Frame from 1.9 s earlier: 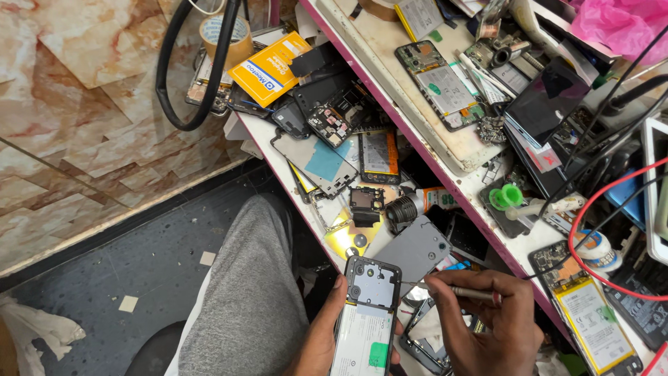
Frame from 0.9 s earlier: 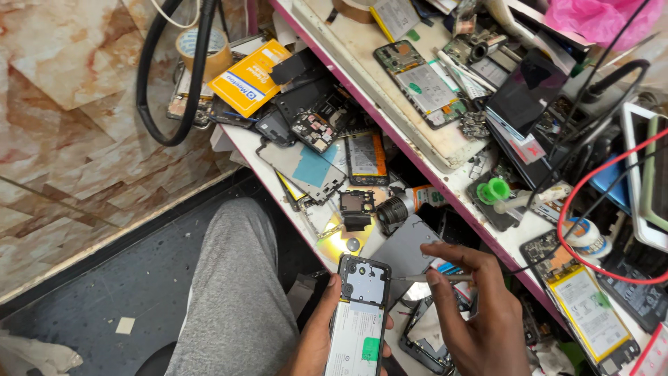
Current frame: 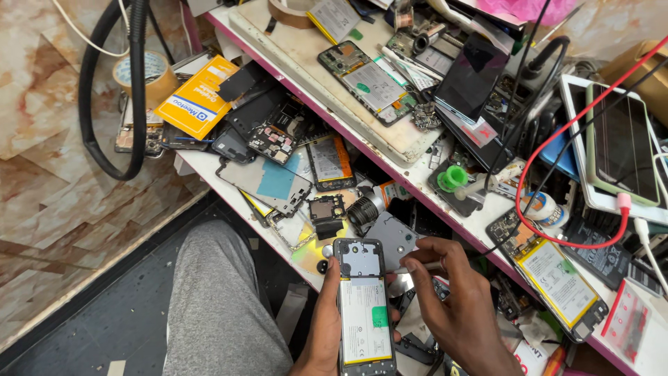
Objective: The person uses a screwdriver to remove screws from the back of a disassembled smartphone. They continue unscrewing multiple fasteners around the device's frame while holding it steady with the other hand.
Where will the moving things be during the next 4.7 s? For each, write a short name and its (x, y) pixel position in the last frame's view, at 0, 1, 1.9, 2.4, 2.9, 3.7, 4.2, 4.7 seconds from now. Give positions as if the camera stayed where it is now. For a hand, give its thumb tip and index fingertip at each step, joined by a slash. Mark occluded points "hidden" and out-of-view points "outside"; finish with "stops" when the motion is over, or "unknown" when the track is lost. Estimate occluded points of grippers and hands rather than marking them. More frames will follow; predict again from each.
black smartphone with exposed battery: (364, 310) (364, 317) (353, 328) (353, 344) (347, 348) (350, 329) (353, 329) (358, 325)
thin silver precision screwdriver: (428, 266) (439, 256) (432, 262) (453, 289) (452, 298) (436, 270) (431, 261) (444, 253)
left hand: (326, 262)/(378, 264) (331, 267)/(387, 274) (329, 274)/(373, 296) (309, 277)/(373, 267) (299, 280)/(368, 269) (319, 251)/(376, 252) (320, 250)/(377, 251) (324, 244)/(384, 247)
right hand: (411, 265)/(422, 245) (428, 254)/(443, 241) (423, 265)/(432, 250) (442, 291)/(458, 290) (437, 296)/(457, 305) (422, 273)/(432, 274) (421, 265)/(435, 265) (434, 257)/(454, 255)

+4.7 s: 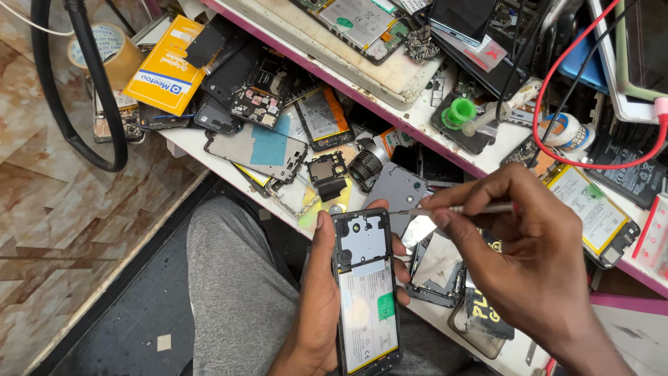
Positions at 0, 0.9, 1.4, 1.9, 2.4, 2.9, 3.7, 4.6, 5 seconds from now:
black smartphone with exposed battery: (367, 296) (375, 297) (367, 293) (372, 290) (380, 284) (384, 289) (391, 295) (367, 288) (377, 297)
thin silver precision screwdriver: (455, 210) (466, 211) (448, 210) (454, 213) (453, 213) (453, 218) (464, 224) (431, 224) (442, 222)
left hand: (319, 215)/(388, 207) (328, 217)/(396, 213) (321, 215)/(388, 210) (326, 216)/(388, 209) (339, 209)/(402, 220) (346, 213)/(415, 222) (355, 221)/(409, 208) (332, 209)/(384, 202) (346, 217)/(398, 213)
right hand: (443, 216)/(467, 211) (456, 221)/(473, 211) (444, 220)/(459, 205) (442, 214)/(456, 204) (438, 215)/(452, 203) (437, 218)/(454, 208) (452, 208)/(475, 213) (421, 238)/(431, 223) (434, 222)/(447, 222)

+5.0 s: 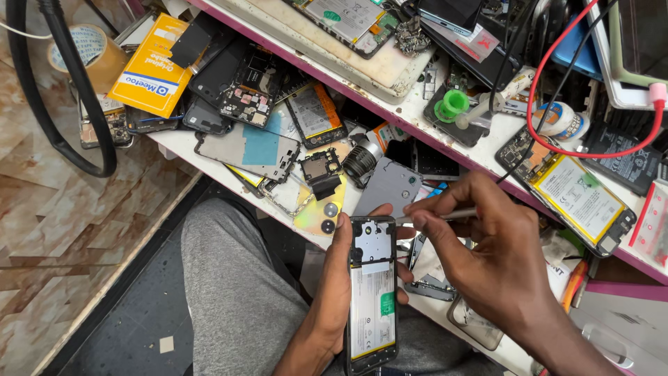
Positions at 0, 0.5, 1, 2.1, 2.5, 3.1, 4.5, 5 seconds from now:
thin silver precision screwdriver: (433, 217) (431, 219) (420, 222) (422, 220) (425, 213) (436, 212) (436, 219) (431, 221)
right hand: (426, 217)/(439, 216) (420, 215)/(438, 215) (424, 230)/(439, 230) (422, 228)/(426, 227) (422, 219)/(422, 195) (430, 210)/(433, 196) (426, 215)/(436, 201) (419, 218)/(441, 214)

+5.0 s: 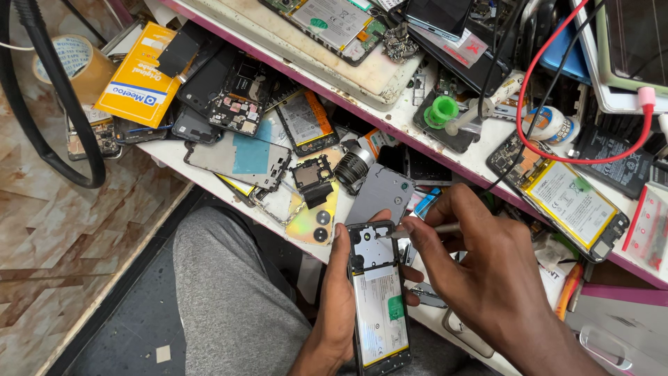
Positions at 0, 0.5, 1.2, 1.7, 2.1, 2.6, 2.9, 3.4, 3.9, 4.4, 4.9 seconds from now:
black smartphone with exposed battery: (379, 301) (367, 308) (361, 311) (365, 310) (369, 311) (368, 309) (364, 308) (366, 306) (359, 300) (373, 291) (373, 294)
thin silver precision screwdriver: (423, 231) (418, 243) (412, 237) (413, 237) (419, 232) (421, 230) (417, 227) (416, 228) (440, 213) (432, 214) (418, 241)
left hand: (334, 231)/(390, 217) (322, 232)/(381, 226) (316, 231)/(379, 225) (319, 232)/(380, 227) (322, 231)/(384, 226) (326, 228)/(385, 223) (322, 226)/(382, 223) (325, 226)/(382, 223) (310, 228)/(366, 218) (329, 217)/(389, 217) (327, 220)/(389, 215)
right hand: (411, 228)/(432, 223) (408, 255)/(419, 248) (404, 251)/(418, 240) (408, 243)/(423, 238) (409, 236)/(426, 229) (411, 234)/(426, 224) (414, 235)/(432, 210) (414, 242)/(415, 220) (432, 215)/(443, 198) (421, 217)/(430, 201) (410, 242)/(420, 226)

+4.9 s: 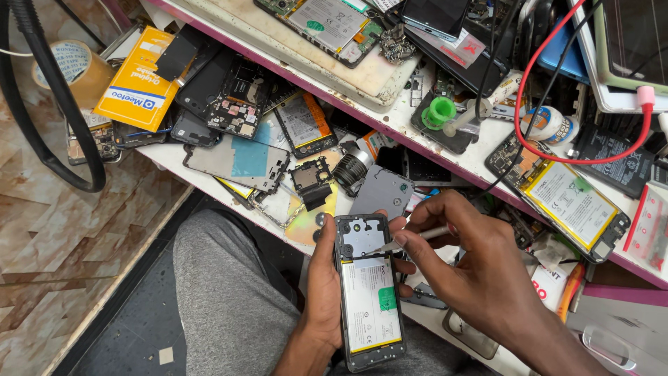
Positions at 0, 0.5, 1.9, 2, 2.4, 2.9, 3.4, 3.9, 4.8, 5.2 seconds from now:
thin silver precision screwdriver: (413, 239) (411, 240) (409, 244) (409, 244) (409, 245) (403, 239) (403, 234) (402, 228) (437, 229) (401, 250)
left hand: (323, 219)/(386, 213) (320, 220)/(384, 213) (313, 220)/(373, 208) (311, 219)/(373, 206) (315, 210)/(377, 204) (314, 209)/(377, 205) (313, 206)/(374, 204) (315, 206)/(373, 205) (314, 209)/(374, 202) (338, 213)/(381, 210)
right hand: (406, 240)/(416, 224) (402, 239)/(412, 225) (399, 243)/(418, 242) (401, 246)/(419, 248) (409, 258)/(417, 251) (396, 244)/(414, 240) (401, 238)/(421, 235) (392, 245)/(412, 212) (414, 224)/(428, 208) (380, 259)/(374, 241)

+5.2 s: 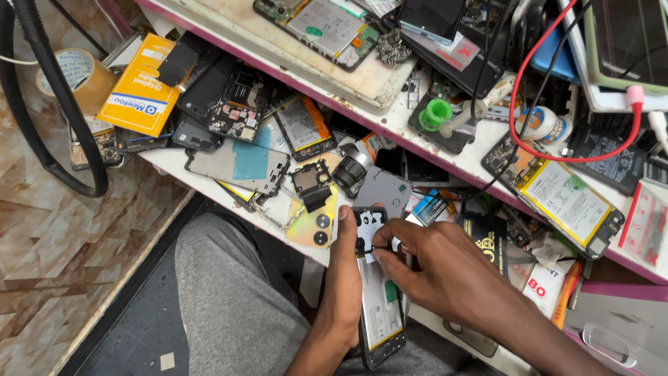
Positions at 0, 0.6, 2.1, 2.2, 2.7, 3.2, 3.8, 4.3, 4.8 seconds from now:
black smartphone with exposed battery: (378, 287) (359, 291) (375, 301) (375, 301) (379, 301) (388, 298) (383, 300) (372, 298) (367, 297)
thin silver precision screwdriver: (402, 251) (425, 268) (410, 251) (410, 251) (414, 255) (422, 251) (421, 249) (415, 242) (404, 239)
left hand: (339, 214)/(382, 212) (315, 219)/(364, 221) (328, 223)/(392, 218) (326, 225)/(390, 221) (331, 225)/(387, 219) (339, 225)/(401, 215) (334, 222)/(395, 217) (321, 213)/(392, 225) (318, 206)/(389, 231)
right hand: (382, 259)/(375, 242) (405, 237)/(408, 230) (397, 261)/(432, 250) (395, 260)/(430, 249) (393, 259)/(422, 247) (410, 245)/(442, 243) (407, 247)/(426, 233) (394, 248)/(418, 239) (400, 246)/(416, 240)

